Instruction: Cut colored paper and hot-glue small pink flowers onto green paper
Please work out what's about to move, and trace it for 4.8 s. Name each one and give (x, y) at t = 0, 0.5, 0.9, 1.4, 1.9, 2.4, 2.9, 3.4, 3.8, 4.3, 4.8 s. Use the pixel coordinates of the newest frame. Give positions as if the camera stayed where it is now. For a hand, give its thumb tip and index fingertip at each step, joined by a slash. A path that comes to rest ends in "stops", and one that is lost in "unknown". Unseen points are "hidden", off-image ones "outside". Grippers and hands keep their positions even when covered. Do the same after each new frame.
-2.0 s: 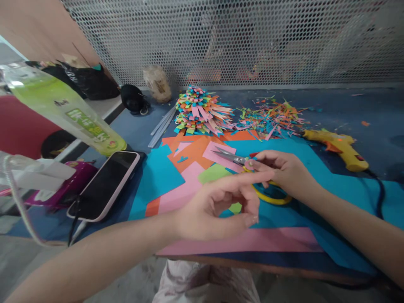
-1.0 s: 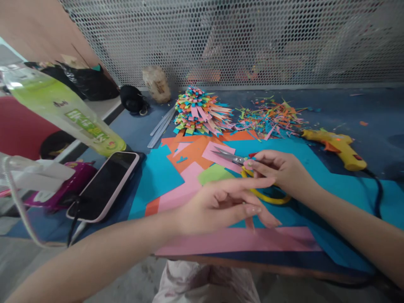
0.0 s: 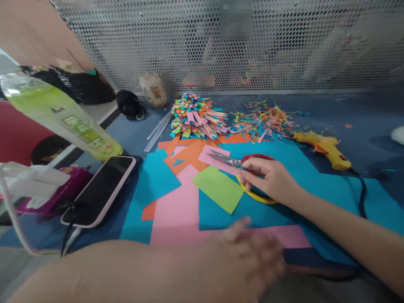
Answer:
left hand: (263, 297)/(281, 259) outside (278, 292)/(311, 282) (243, 206)/(251, 184) (241, 224)/(254, 198) (249, 236)/(258, 210) (251, 233)/(269, 198) (248, 226)/(275, 200) (251, 213)/(275, 205) (255, 220)/(271, 192) (256, 224)/(272, 190)

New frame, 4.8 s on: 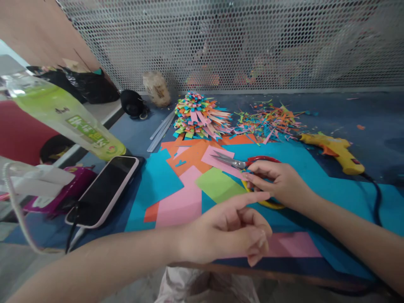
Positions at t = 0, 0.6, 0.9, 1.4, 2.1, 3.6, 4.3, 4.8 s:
small pink paper flower: (244, 176) (243, 178) (242, 184) stops
left hand: (264, 232)/(281, 196) (243, 180)/(239, 159) (242, 178)/(240, 163) (243, 180)/(240, 165) (246, 178)/(239, 168) (175, 161)/(185, 159) (180, 155)/(183, 149) (176, 159)/(186, 156)
right hand: (243, 175)/(250, 183) (242, 179)/(254, 189) (242, 183)/(252, 191) (241, 182)/(248, 190) (241, 184)/(248, 193) (239, 185)/(247, 191) (240, 184)/(251, 194) (239, 185)/(251, 194)

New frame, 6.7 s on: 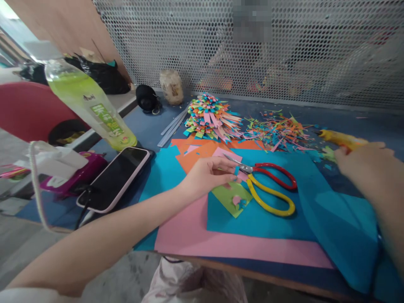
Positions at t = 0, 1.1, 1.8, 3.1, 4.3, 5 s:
yellow hot glue gun: (350, 142) (293, 144) (292, 145) (310, 151) (309, 160) (309, 160)
small pink paper flower: (236, 200) (236, 200) (236, 200) (236, 200) (244, 196) (248, 182)
right hand: (335, 139)/(364, 140) (288, 165)/(314, 136) (290, 165)/(308, 139) (303, 157)/(324, 154) (251, 193)/(241, 189) (252, 183)/(255, 179)

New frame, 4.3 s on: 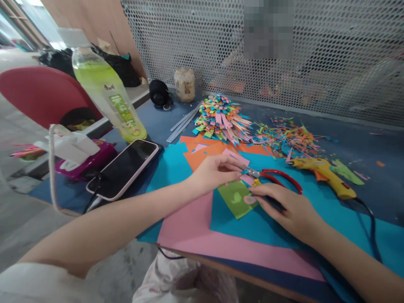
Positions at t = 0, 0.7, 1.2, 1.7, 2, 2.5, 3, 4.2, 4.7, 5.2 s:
small pink paper flower: (249, 199) (255, 186) (253, 189) (253, 191) (253, 192) (253, 193) (254, 192) (254, 189) (254, 193) (252, 194)
small blue paper strip: (244, 172) (245, 180) (248, 184) (249, 187) (249, 188) (249, 191) (248, 187) (249, 185) hidden hidden
left hand: (242, 176)/(246, 169) (244, 180)/(249, 174) (245, 184)/(251, 178) (245, 187)/(253, 181) (246, 189)/(253, 181) (245, 192)/(253, 183) (246, 190)/(254, 177) (249, 182)/(255, 175) (250, 198)/(258, 183) (254, 202)/(257, 185)
right hand: (257, 197)/(247, 193) (259, 188)/(262, 185) (258, 191)/(263, 178) (257, 190)/(263, 177) (257, 191)/(262, 178) (257, 193)/(260, 180) (257, 192)/(260, 179) (258, 191)/(260, 179) (269, 211)/(252, 202) (273, 215)/(249, 205)

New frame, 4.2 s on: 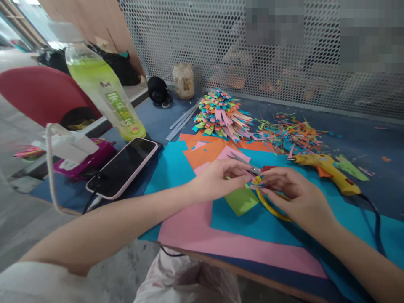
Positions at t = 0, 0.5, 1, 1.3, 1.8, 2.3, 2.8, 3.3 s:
left hand: (250, 180)/(256, 172) (252, 195)/(259, 180) (255, 199)/(259, 182) (254, 201)/(258, 182) (257, 192)/(259, 180) (249, 184)/(255, 168) (251, 184)/(256, 173) (252, 178)/(256, 177)
right hand: (260, 188)/(261, 176) (270, 208)/(253, 199) (275, 212)/(250, 203) (275, 213)/(250, 204) (271, 211)/(252, 205) (258, 190)/(266, 174) (255, 191)/(262, 176) (260, 193)/(264, 188)

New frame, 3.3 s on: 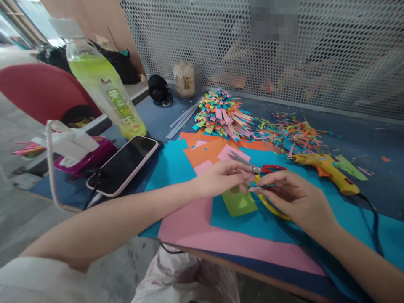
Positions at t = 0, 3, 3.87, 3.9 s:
yellow hot glue gun: (326, 166) (316, 154) (312, 154) (312, 154)
small pink paper flower: (254, 188) (249, 175) stops
small blue paper strip: (252, 183) (246, 172) stops
left hand: (252, 177)/(256, 176) (243, 171)/(245, 168) stops
right hand: (260, 191)/(264, 186) (298, 166)/(326, 153) (299, 169)/(330, 149) (300, 169)/(331, 148)

